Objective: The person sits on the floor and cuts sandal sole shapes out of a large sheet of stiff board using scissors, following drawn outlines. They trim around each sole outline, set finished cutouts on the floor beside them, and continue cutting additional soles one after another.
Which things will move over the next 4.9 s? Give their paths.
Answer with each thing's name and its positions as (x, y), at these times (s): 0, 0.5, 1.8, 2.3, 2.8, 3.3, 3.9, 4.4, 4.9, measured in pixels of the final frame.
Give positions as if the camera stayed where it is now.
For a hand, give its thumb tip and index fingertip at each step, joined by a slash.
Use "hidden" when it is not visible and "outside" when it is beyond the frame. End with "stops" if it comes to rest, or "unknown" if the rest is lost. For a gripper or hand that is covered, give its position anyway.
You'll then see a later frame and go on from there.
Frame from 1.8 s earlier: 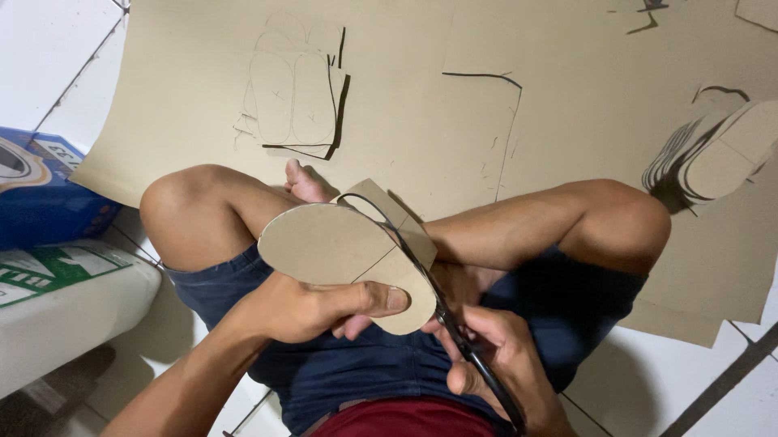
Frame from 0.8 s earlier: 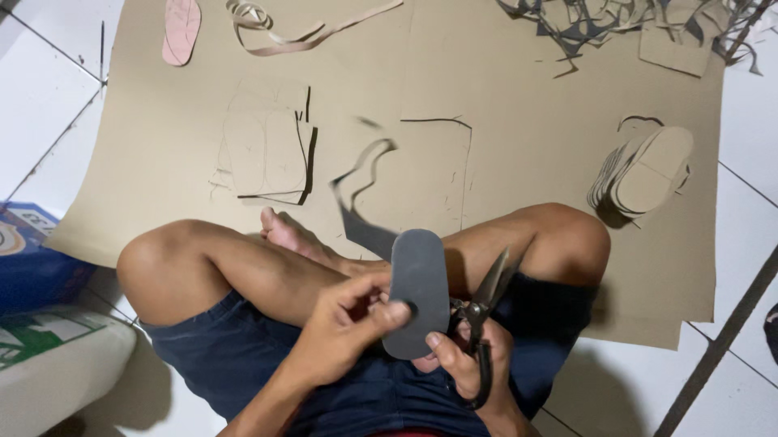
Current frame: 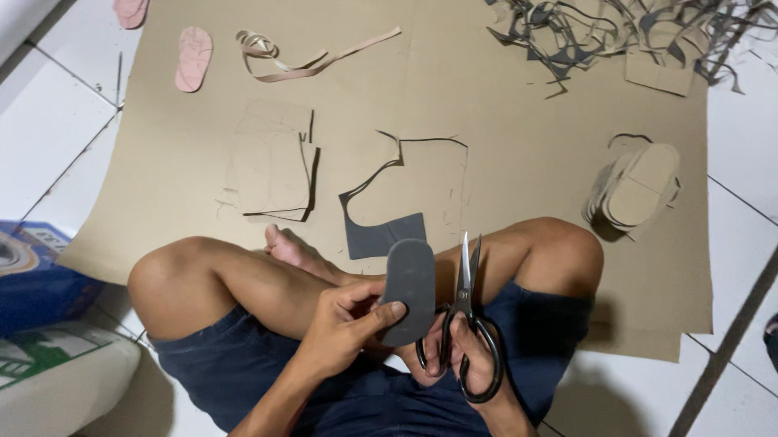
black-handled scissors: (462, 313) (475, 313) (494, 290) (468, 323) (452, 361) (448, 368) (443, 369) (439, 371) (435, 373)
tan sole cutout with grey back: (408, 291) (423, 292) (650, 187) stops
tan sole piece with a cross line: (379, 237) (379, 237) (430, 280) (394, 290) (405, 367) (401, 377) (385, 390) (361, 394) (330, 384)
left hand: (397, 308)/(407, 288) (414, 308)/(424, 291) (414, 302)/(412, 268) (378, 273)/(388, 252) (392, 326)/(407, 314) (392, 329)/(394, 347) (388, 338)/(399, 354) (388, 345)/(331, 373) (362, 334)/(356, 346)
right hand: (461, 315)/(435, 334) (479, 317)/(445, 336) (489, 296)/(470, 302) (450, 342)/(447, 348) (421, 355)/(420, 309) (421, 369)/(417, 345) (423, 387)/(413, 357) (414, 392)/(409, 356) (417, 409)/(417, 385)

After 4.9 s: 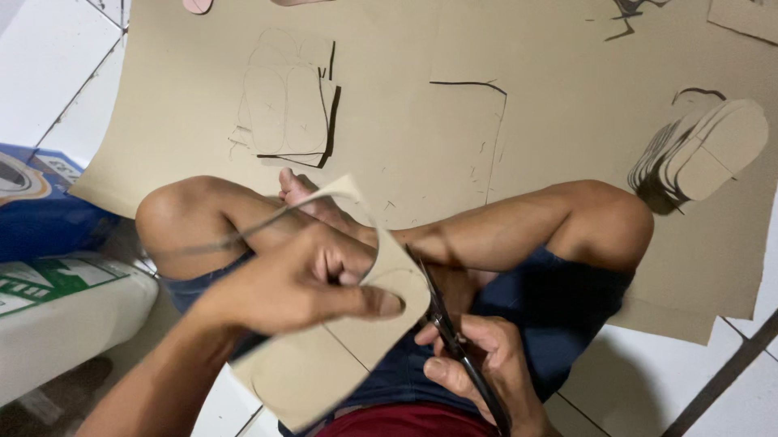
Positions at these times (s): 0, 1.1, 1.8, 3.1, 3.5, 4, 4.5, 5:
black-handled scissors: (449, 334) (456, 323) (451, 323) (453, 342) (466, 358) (472, 358) (466, 349) (456, 338)
tan sole piece with a cross line: (340, 337) (347, 291) (352, 263) (383, 259) (399, 286) (413, 308) (413, 326) (401, 339)
thin grey offcut strip: hidden (338, 137) (407, 117) (613, 237) (640, 237) (499, 228) (490, 225) (474, 240)
left hand: (376, 289)/(369, 301) (394, 284)/(306, 200) (398, 279)/(393, 267) (392, 273)/(397, 294) (407, 300)/(415, 324) (399, 291)/(418, 281) (404, 298)/(422, 309) (398, 303)/(414, 324)
right hand: (427, 368)/(428, 344) (449, 362)/(429, 315) (450, 368)/(432, 330) (424, 368)/(429, 343) (432, 359)/(420, 323) (444, 334)/(432, 318) (432, 348)/(423, 331) (433, 354)/(423, 329)

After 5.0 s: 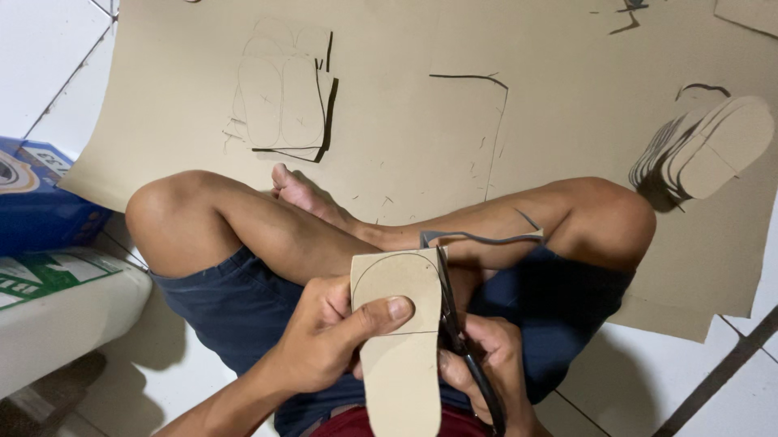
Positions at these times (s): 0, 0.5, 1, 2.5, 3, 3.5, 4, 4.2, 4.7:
tan sole piece with a cross line: (399, 339) (384, 347) (341, 320) (342, 292) (337, 283) (349, 294) (349, 285) (351, 284) (383, 305)
thin grey offcut strip: (474, 238) (460, 225) (432, 199) (418, 213) (421, 204) (419, 204) (410, 216) (405, 211) (402, 214)
left hand: (396, 303)/(412, 323) (396, 315)/(416, 319) (368, 274)/(365, 286) (385, 293)/(387, 249) (376, 303)/(379, 255) (379, 317)/(389, 288) (375, 312)/(389, 275) (370, 315)/(390, 290) (386, 334)/(400, 319)
right hand: (431, 353)/(421, 327) (427, 358)/(424, 334) (427, 364)/(425, 345) (452, 376)/(432, 343) (444, 380)/(425, 343) (446, 389)/(429, 343) (438, 397)/(437, 365) (438, 395)/(441, 365) (433, 360)/(432, 337)

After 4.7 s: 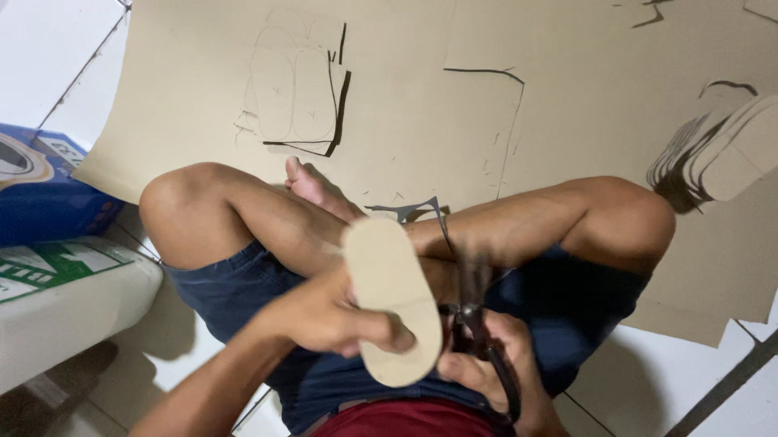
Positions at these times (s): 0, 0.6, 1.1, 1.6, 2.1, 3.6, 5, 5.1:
black-handled scissors: (472, 322) (484, 287) (487, 286) (502, 304) (506, 300) (696, 244) (579, 267) (579, 269)
tan sole piece with a cross line: (391, 301) (439, 265) (453, 276) (412, 309) (425, 296) (747, 148) stops
thin grey offcut strip: (416, 210) (416, 210) (416, 210) (416, 210) (416, 210) (416, 210) (527, 149) (520, 151)
left hand: (397, 331)/(410, 316) (428, 282)/(441, 257) (424, 255)/(451, 237) (429, 295)/(418, 296) (422, 274)/(435, 261) (385, 255)/(395, 192) (490, 192)/(499, 172) (476, 206)/(484, 195)
right hand: (442, 359)/(441, 335) (477, 279)/(442, 290) (468, 305)/(448, 300) (472, 345)/(500, 281) (479, 321)/(493, 294) (669, 224)/(652, 228) (538, 263)/(554, 238) (540, 259)/(556, 238)

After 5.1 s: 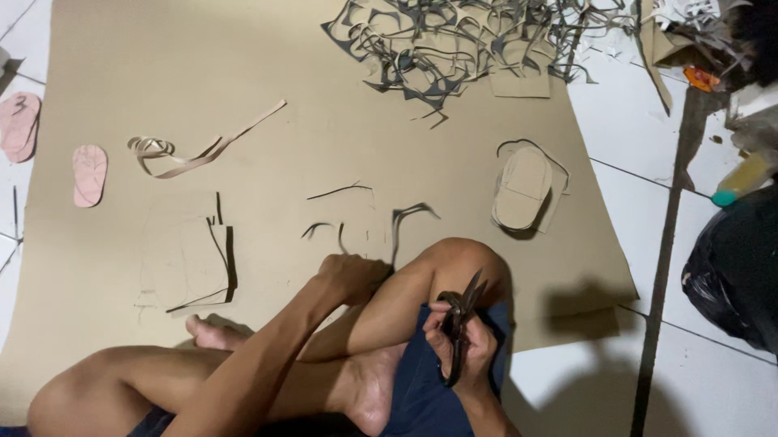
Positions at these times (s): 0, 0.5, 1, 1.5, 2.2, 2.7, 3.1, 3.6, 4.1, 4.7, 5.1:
black-handled scissors: (459, 318) (456, 310) (370, 329) (362, 397) (402, 354) (392, 334) (377, 359) (368, 380) (375, 378) (384, 400) (389, 403)
tan board with two X-marked sole outlines: (191, 261) (191, 261) (191, 261) (191, 261) (186, 259) (178, 252) (222, 258) (289, 285) (297, 289) (310, 331) (318, 333)
left hand: (377, 291)/(383, 279) (422, 47)/outside (305, 287)/(288, 256) (284, 278)/(263, 241) (202, 271)/(166, 265) (164, 256)/(166, 255) (258, 294)/(276, 297) (291, 339)/(313, 351) (311, 345)/(298, 403) (304, 374)/(320, 414) (311, 372)/(328, 428)
right hand: (424, 322)/(436, 297) (422, 310)/(436, 286) (347, 348)/(359, 325) (347, 432)/(345, 421) (388, 366)/(378, 366) (388, 338)/(379, 352) (374, 369)/(369, 380) (356, 415)/(354, 366) (357, 426)/(368, 392) (351, 413)/(354, 388) (363, 415)/(364, 398)

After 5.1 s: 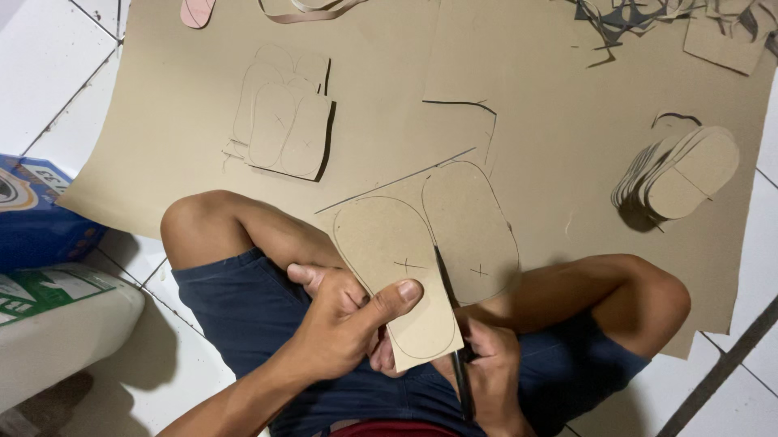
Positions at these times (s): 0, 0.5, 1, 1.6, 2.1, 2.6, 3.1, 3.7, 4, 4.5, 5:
tan board with two X-marked sole outlines: (421, 250) (431, 273) (426, 282) (426, 309) (413, 335) (392, 346) (363, 354) (362, 309) (362, 306) (356, 302) (353, 295)
left hand: (407, 286)/(404, 343) (417, 292)/(430, 301) (396, 267)/(409, 287) (408, 276)/(392, 318) (419, 293)/(405, 321) (413, 304)/(359, 319) (403, 308)/(404, 312) (416, 286)/(437, 245) (421, 285)/(469, 243) (407, 298)/(419, 311) (401, 305)/(409, 308)
right hand: (426, 341)/(430, 326) (440, 335)/(440, 305) (438, 343)/(436, 326) (436, 345)/(432, 327) (438, 347)/(433, 324) (431, 357)/(424, 335) (434, 373)/(433, 357) (442, 353)/(429, 320) (443, 366)/(428, 329) (449, 370)/(435, 346) (447, 377)/(435, 336)

